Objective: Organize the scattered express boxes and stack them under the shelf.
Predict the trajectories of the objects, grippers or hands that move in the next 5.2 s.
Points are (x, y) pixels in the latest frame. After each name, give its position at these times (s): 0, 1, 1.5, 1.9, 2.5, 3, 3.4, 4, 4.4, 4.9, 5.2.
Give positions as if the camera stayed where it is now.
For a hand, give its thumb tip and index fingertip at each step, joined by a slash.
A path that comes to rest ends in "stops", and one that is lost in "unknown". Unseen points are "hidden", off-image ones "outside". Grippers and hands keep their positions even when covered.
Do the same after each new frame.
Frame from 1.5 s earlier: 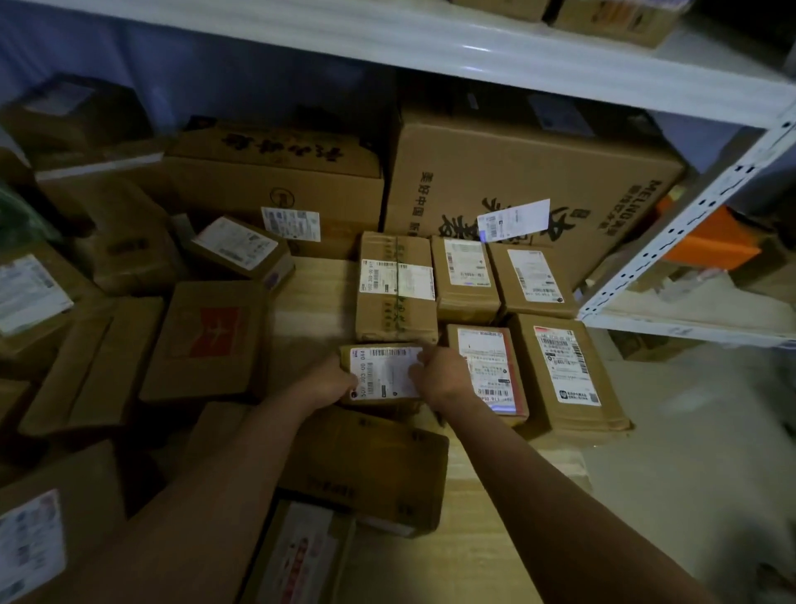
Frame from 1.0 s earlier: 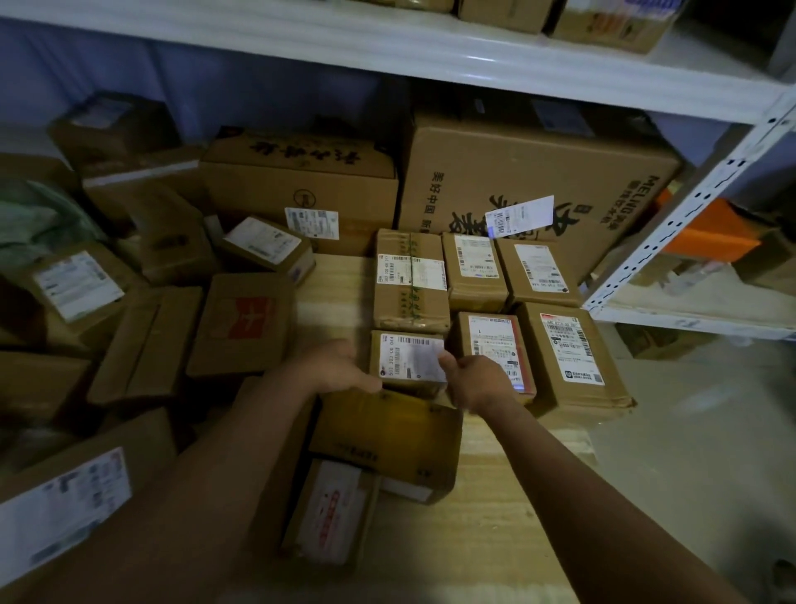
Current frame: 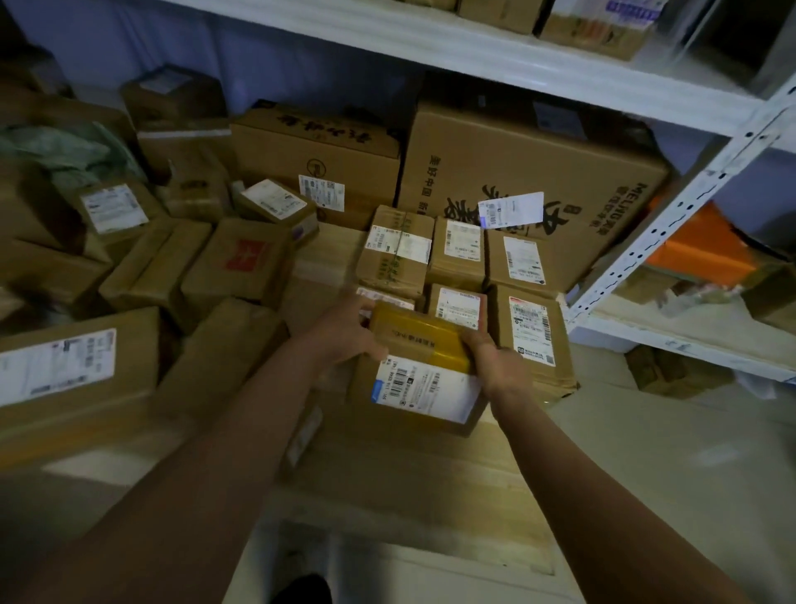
yellow-taped box: (420, 371) (505, 432) (508, 433) (508, 433) (503, 427) (509, 426) (518, 424) stops
small box with red-lettered white tape: (302, 436) (302, 436) (287, 412) (358, 415) (392, 422) (412, 407) (423, 401) stops
long clear-taped box: (221, 359) (221, 359) (221, 359) (221, 359) (221, 359) (221, 359) (241, 353) (302, 378) (303, 364) (352, 389) (346, 393)
left hand: (386, 360)/(383, 311) (469, 420)/(452, 388) (309, 417)/(243, 389) (372, 402)/(337, 360) (400, 449)/(376, 410) (399, 415)/(367, 388) (251, 383)/(181, 357) (227, 352)/(241, 369) (232, 360)/(244, 379) (318, 415)/(307, 388) (300, 384)/(296, 379)
right hand: (465, 325)/(467, 355) (555, 417)/(573, 410) (381, 417)/(377, 402) (359, 412)/(371, 385) (454, 415)/(470, 390) (447, 410)/(450, 386) (313, 409)/(307, 393) (230, 383)/(309, 376) (303, 375)/(296, 373) (346, 379)/(359, 353) (339, 362)/(343, 347)

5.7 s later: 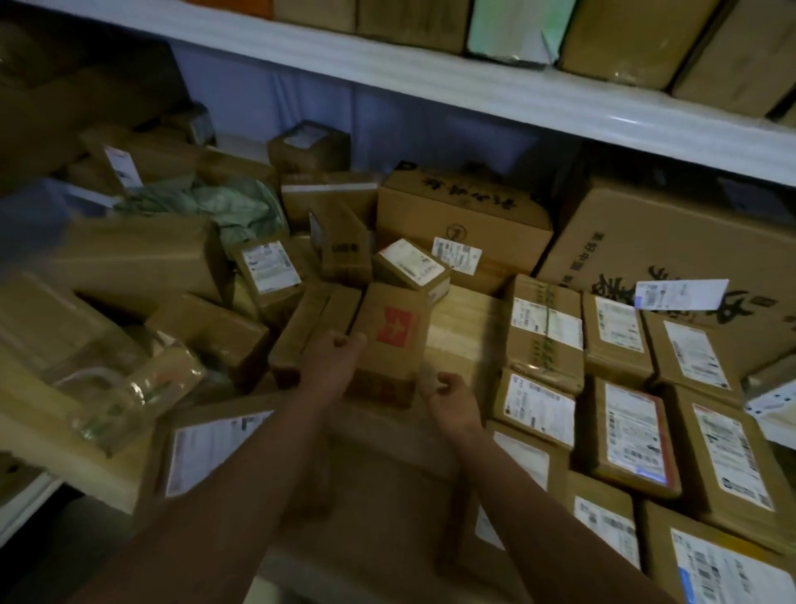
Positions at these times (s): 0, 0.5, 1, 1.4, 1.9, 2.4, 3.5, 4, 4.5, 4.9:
small box with red-cornered label: (412, 269) (412, 269) (409, 265) (425, 271) (476, 288) (484, 284) stops
box with red airplane logo: (389, 340) (389, 340) (389, 340) (389, 340) (389, 340) (389, 340) (424, 319) (414, 340) (430, 349) (460, 345)
left hand: (363, 330)/(359, 343) (370, 283)/(373, 284) (382, 249)/(384, 249) (396, 257)/(399, 259) (414, 274)/(416, 275) (402, 275)/(405, 279) (399, 255)/(400, 287) (378, 353)/(375, 318) (407, 384)/(392, 330) (441, 372)/(440, 345)
right hand: (421, 380)/(436, 372) (431, 333)/(443, 343) (407, 268)/(434, 249) (413, 284)/(447, 252) (444, 294)/(458, 273) (448, 287)/(458, 276) (472, 277)/(454, 296) (435, 333)/(440, 330) (432, 373)/(465, 364) (463, 371)/(485, 356)

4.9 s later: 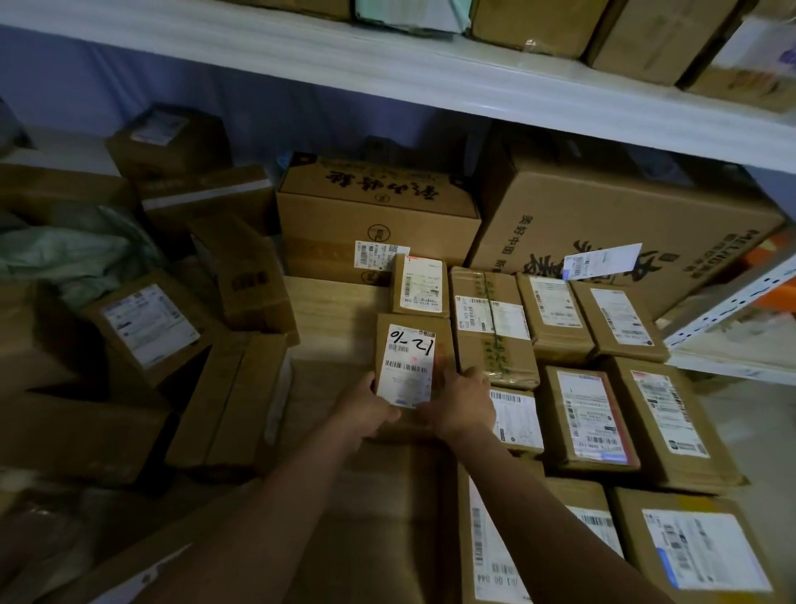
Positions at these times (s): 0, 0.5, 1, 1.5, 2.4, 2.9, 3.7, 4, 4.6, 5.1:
small box with printed barcode: (256, 296) (256, 296) (254, 280) (297, 283) (353, 280) (362, 272) (352, 275) stops
small box marked 7-76: (228, 244) (228, 244) (228, 244) (228, 244) (228, 244) (228, 244) (252, 249) (313, 274) (325, 318) (324, 323)
left hand: (399, 414)/(391, 377) (265, 306)/(262, 309) (169, 279)/(169, 282) (224, 253)/(240, 275) (324, 285)/(326, 283) (257, 260)/(262, 259) (170, 246)/(183, 251) (250, 263)/(254, 260) (274, 307)/(270, 312) (264, 311)/(275, 298)
right hand: (422, 402)/(440, 376) (322, 315)/(334, 294) (213, 306)/(273, 270) (315, 290)/(345, 260) (360, 291)/(363, 279) (287, 257)/(299, 237) (269, 230)/(294, 232) (349, 253)/(358, 249) (355, 281)/(369, 286) (344, 314)/(347, 303)

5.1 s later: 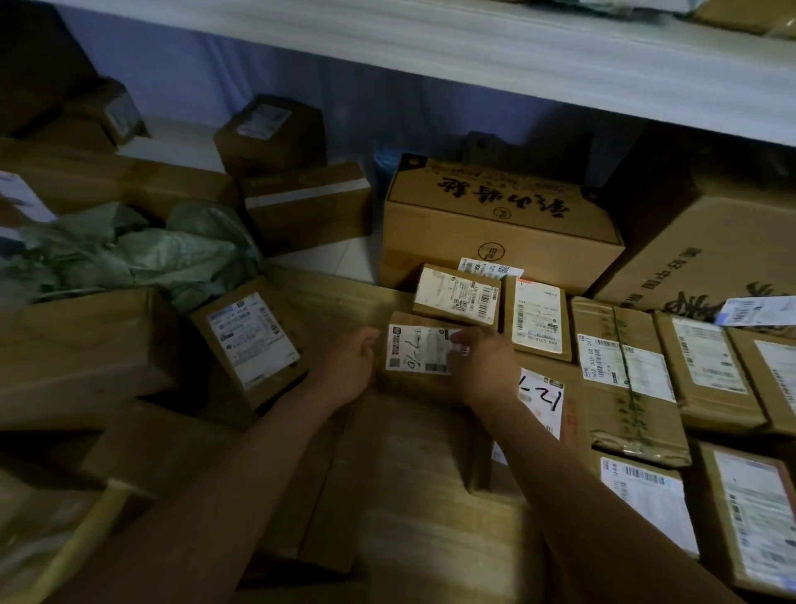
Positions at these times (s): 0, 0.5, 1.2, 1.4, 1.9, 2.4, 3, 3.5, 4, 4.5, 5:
long box with center seam: (326, 492) (347, 459) (417, 473) (423, 454) stops
large flat box with yellow edge tape: hidden (315, 603) (315, 603) (315, 603) (315, 603) (320, 582) outside outside outside outside outside
taped box with diagonal label: hidden (148, 566) (148, 566) (148, 566) (148, 566) (148, 566) (148, 566) (148, 566) (148, 566) (148, 566) (206, 561)
left hand: (370, 341)/(380, 325) (385, 443)/(320, 380) (406, 479)/(391, 442) (390, 459)/(384, 441) (344, 508)/(350, 503) outside outside outside outside outside outside
right hand: (453, 349)/(455, 334) (402, 400)/(379, 433) (436, 489)/(454, 476) (445, 496)/(456, 454) (394, 540)/(400, 525) outside/(334, 582) outside outside outside outside outside

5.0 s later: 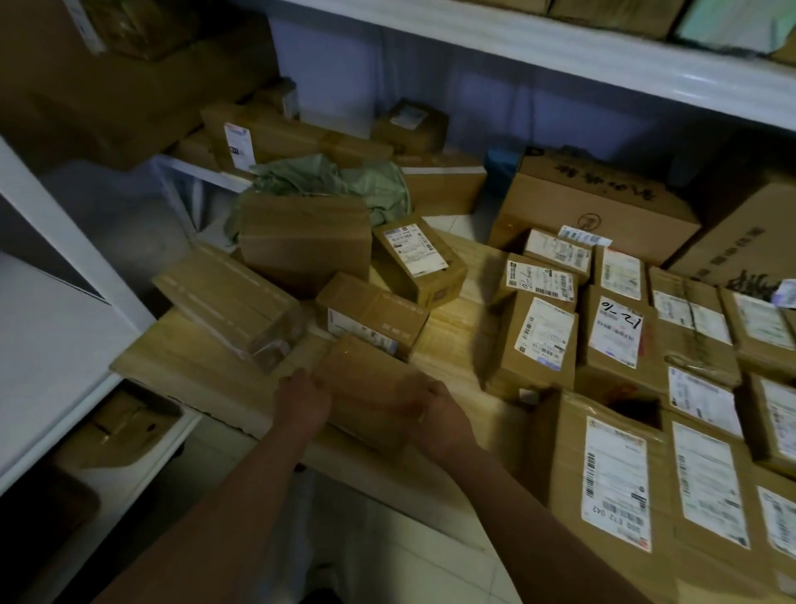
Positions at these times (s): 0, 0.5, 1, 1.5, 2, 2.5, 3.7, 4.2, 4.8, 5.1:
taped box with diagonal label: (369, 390) (381, 402) (429, 377) (439, 434) (458, 442) (480, 463) stops
box with blue-marked label: (420, 259) (420, 259) (420, 259) (420, 259) (420, 259) (420, 259) (437, 236) (461, 243) (484, 236) (479, 242)
left hand: (322, 379)/(305, 374) (344, 365)/(335, 390) (385, 353)/(388, 374) (438, 422)/(439, 394) (460, 420)/(453, 411) (416, 316)/(418, 334) (411, 231)/(418, 247) (439, 229)/(441, 253) (451, 220)/(449, 242) (413, 241)/(417, 247)
right hand: (404, 417)/(404, 394) (381, 472)/(410, 387) (448, 396)/(480, 369) (522, 414)/(521, 392) (499, 454)/(493, 435) (462, 344)/(460, 346) (414, 254)/(463, 229) (447, 260)/(474, 247) (468, 255)/(475, 250) (413, 277)/(424, 271)

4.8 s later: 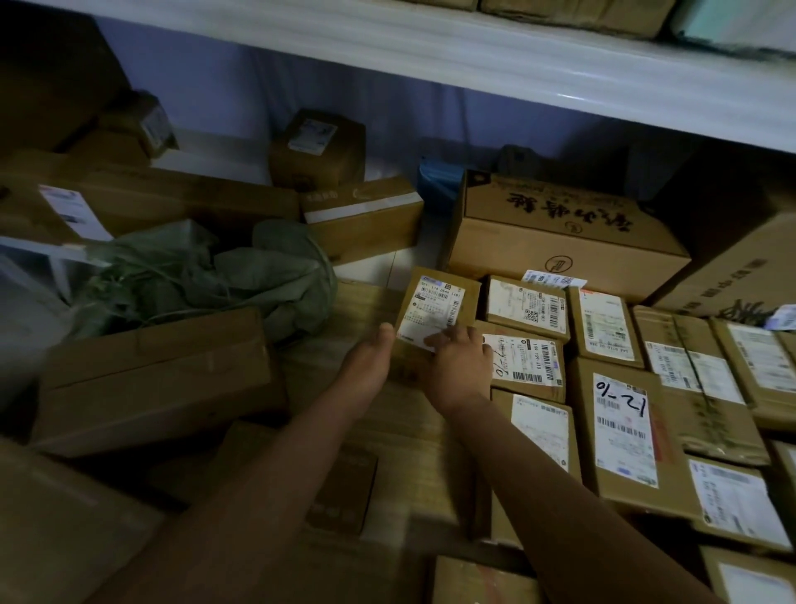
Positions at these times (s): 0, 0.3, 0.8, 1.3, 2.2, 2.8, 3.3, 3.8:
narrow box with long label: (317, 479) (317, 479) (289, 512) (377, 482) (451, 465) (434, 481) stops
large plain brown box: (159, 380) (159, 380) (159, 380) (159, 380) (159, 380) (185, 389) (239, 398) (320, 403)
left hand: (386, 321)/(389, 338) (335, 373)/(342, 381) (232, 439)/(240, 451) (349, 518)/(347, 500) (404, 485)/(403, 469) (45, 420)/(18, 417) (78, 371)/(91, 345) (146, 386)/(179, 378)
right hand: (418, 355)/(426, 338) (345, 417)/(361, 392) (296, 543)/(344, 449) (385, 491)/(404, 489) (433, 483)/(432, 459) (246, 404)/(300, 364) (277, 364)/(329, 358) (386, 406)/(405, 380)

